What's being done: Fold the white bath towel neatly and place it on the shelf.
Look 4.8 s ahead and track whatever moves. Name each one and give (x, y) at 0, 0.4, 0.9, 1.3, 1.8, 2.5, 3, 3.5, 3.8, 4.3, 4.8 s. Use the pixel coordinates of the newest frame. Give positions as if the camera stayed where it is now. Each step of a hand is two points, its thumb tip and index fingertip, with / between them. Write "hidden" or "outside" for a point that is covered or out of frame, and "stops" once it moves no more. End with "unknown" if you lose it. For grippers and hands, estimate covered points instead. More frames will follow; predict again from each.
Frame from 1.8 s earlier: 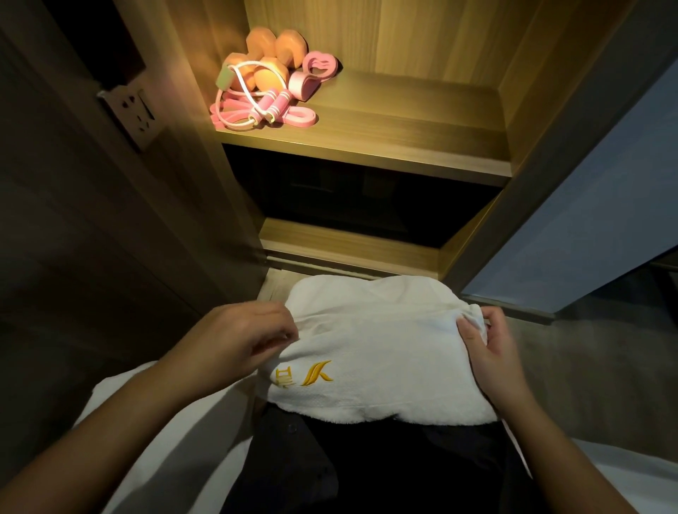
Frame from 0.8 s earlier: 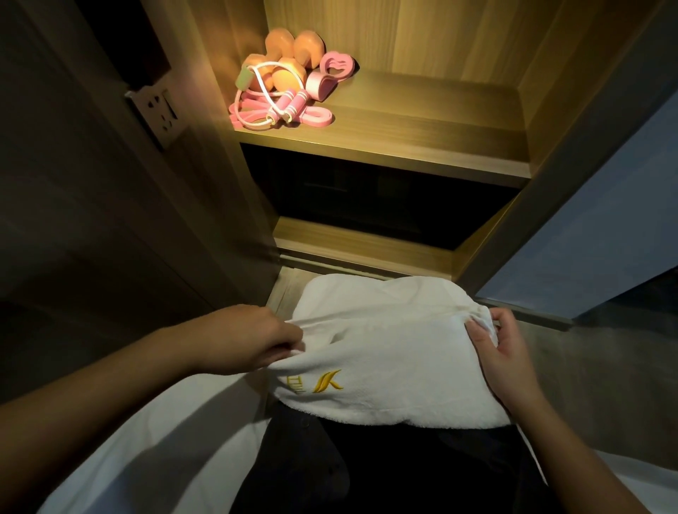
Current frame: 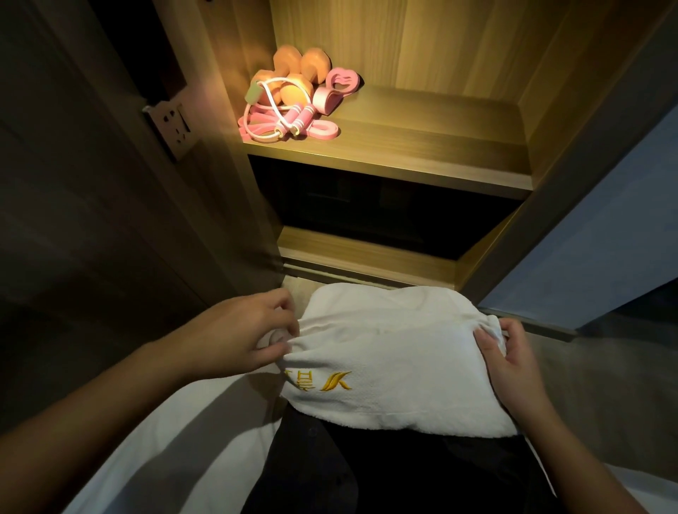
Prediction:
white bath towel with gold logo: (396, 360) (397, 360) (399, 360) (394, 357) (398, 359) (448, 173) (501, 84) (512, 79) (509, 92) (484, 62) (437, 61)
left hand: (295, 342)/(302, 334) (303, 331)/(304, 320) (305, 328)/(300, 332) (281, 302)/(276, 312) (306, 350)/(310, 342) (308, 12)/(283, 50) outside outside outside outside outside
right hand: (476, 326)/(480, 327) (476, 329)/(481, 329) (474, 328)/(480, 330) (469, 327)/(474, 328) (471, 326)/(477, 329) outside outside outside outside outside outside

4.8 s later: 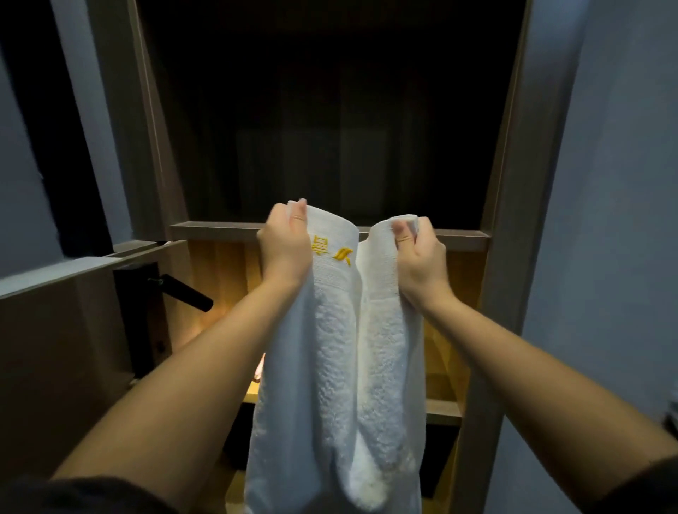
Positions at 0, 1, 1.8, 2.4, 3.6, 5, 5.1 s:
white bath towel with gold logo: (341, 366) (351, 368) (348, 367) (348, 368) outside outside outside
left hand: (296, 200)/(300, 227) (245, 216)/(253, 245) (253, 216)/(247, 235) (252, 212)/(249, 230) outside outside outside
right hand: (398, 222)/(397, 233) (445, 229)/(439, 236) (447, 226)/(439, 235) (445, 224)/(437, 231) outside/(622, 371) outside outside

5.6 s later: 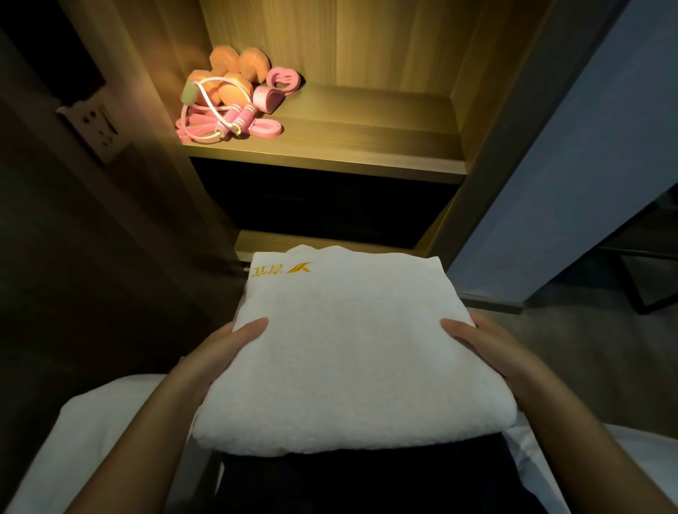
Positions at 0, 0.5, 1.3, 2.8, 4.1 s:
white bath towel with gold logo: (352, 355) (358, 396) (359, 401) (359, 361) (343, 371)
left hand: (267, 322)/(268, 322) (263, 378)/(261, 372) (260, 308)/(265, 292) (274, 256)/(275, 258) (263, 393)/(268, 375)
right hand: (438, 318)/(436, 316) (464, 386)/(450, 376) (450, 311)/(439, 299) (432, 262)/(439, 258) (314, 285)/(312, 259)

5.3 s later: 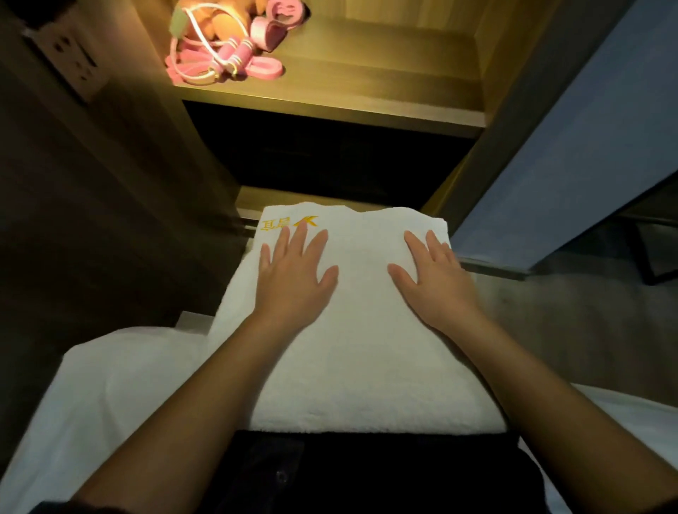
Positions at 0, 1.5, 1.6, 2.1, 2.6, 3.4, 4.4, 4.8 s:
white bath towel with gold logo: (358, 323) (367, 315) (369, 314) (369, 316) (366, 320) (353, 316) stops
left hand: (332, 263)/(322, 229) (330, 265)/(321, 242) (331, 264)/(323, 241) (331, 266)/(323, 242) (353, 298)/(347, 268) (345, 375)/(343, 312) (336, 343)/(340, 321) (313, 302)/(281, 270)
right hand: (390, 264)/(408, 232) (463, 351)/(449, 319) (481, 348)/(459, 321) (496, 368)/(473, 343) (475, 371)/(476, 368) (383, 364)/(383, 309) (376, 341)/(373, 337) (392, 301)/(420, 270)

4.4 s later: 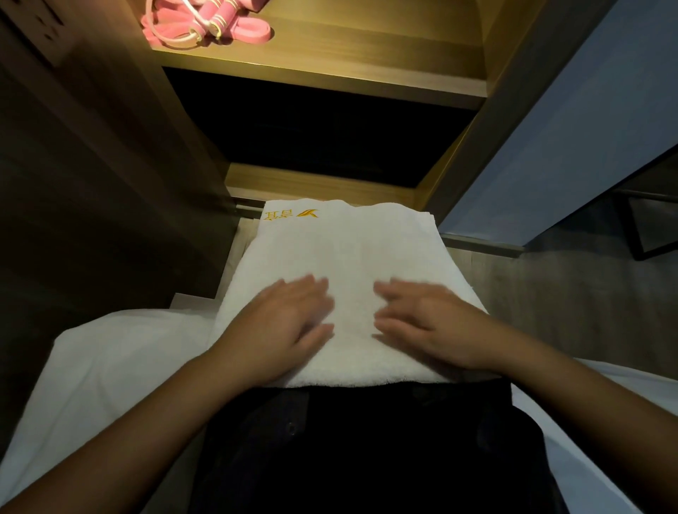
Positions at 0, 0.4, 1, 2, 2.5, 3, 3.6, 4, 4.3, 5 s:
white bath towel with gold logo: (350, 291) (351, 296) (355, 302) (350, 301) (351, 288) (356, 315) (350, 281) (350, 278) (351, 268) (348, 278)
left hand: (336, 322)/(339, 300) (311, 281)/(276, 249) (314, 230)/(290, 213) (303, 385)/(325, 311) (285, 345)/(298, 322) (273, 287)/(280, 281) (289, 228)/(277, 230) (243, 233)/(246, 246) (254, 231)/(245, 214) (252, 242)/(257, 238)
right hand: (377, 320)/(373, 315) (391, 279)/(418, 248) (391, 230)/(411, 219) (424, 386)/(391, 318) (442, 341)/(424, 325) (438, 264)/(431, 265) (410, 226)/(417, 219) (331, 238)/(328, 219) (337, 238)/(334, 213) (268, 207)/(274, 216)

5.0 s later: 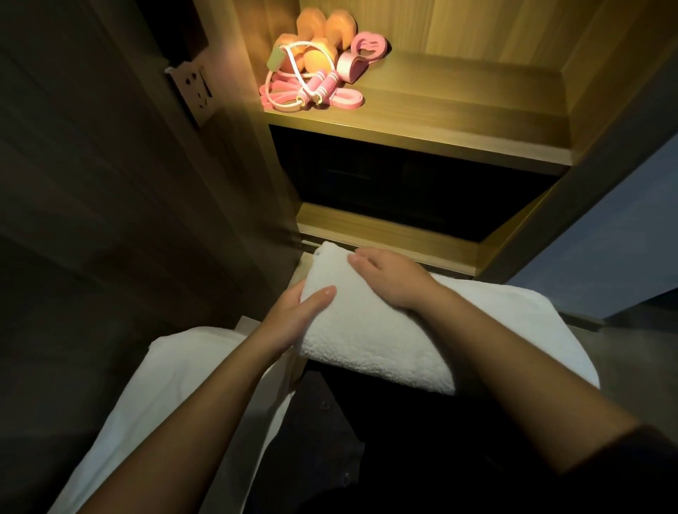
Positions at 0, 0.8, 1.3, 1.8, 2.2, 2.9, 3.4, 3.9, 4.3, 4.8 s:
white bath towel with gold logo: (418, 331) (407, 332) (408, 335) (406, 332) (419, 330) (427, 332) (417, 326) (407, 298) stops
left hand: (335, 285)/(336, 280) (315, 308)/(313, 313) (321, 310)/(320, 300) (311, 290)/(304, 312) (375, 278)/(368, 251) (490, 287)/(453, 294) (477, 272)/(438, 288) (450, 256)/(438, 248) (428, 253)/(407, 259) (392, 264)/(376, 242)
right hand: (349, 253)/(349, 260) (338, 276)/(348, 294) (347, 282)/(351, 302) (342, 271)/(366, 268) (381, 266)/(385, 256) (519, 291)/(527, 279) (523, 294)/(533, 281) (511, 291)/(508, 296) (510, 297)/(506, 304) (443, 277)/(454, 256)

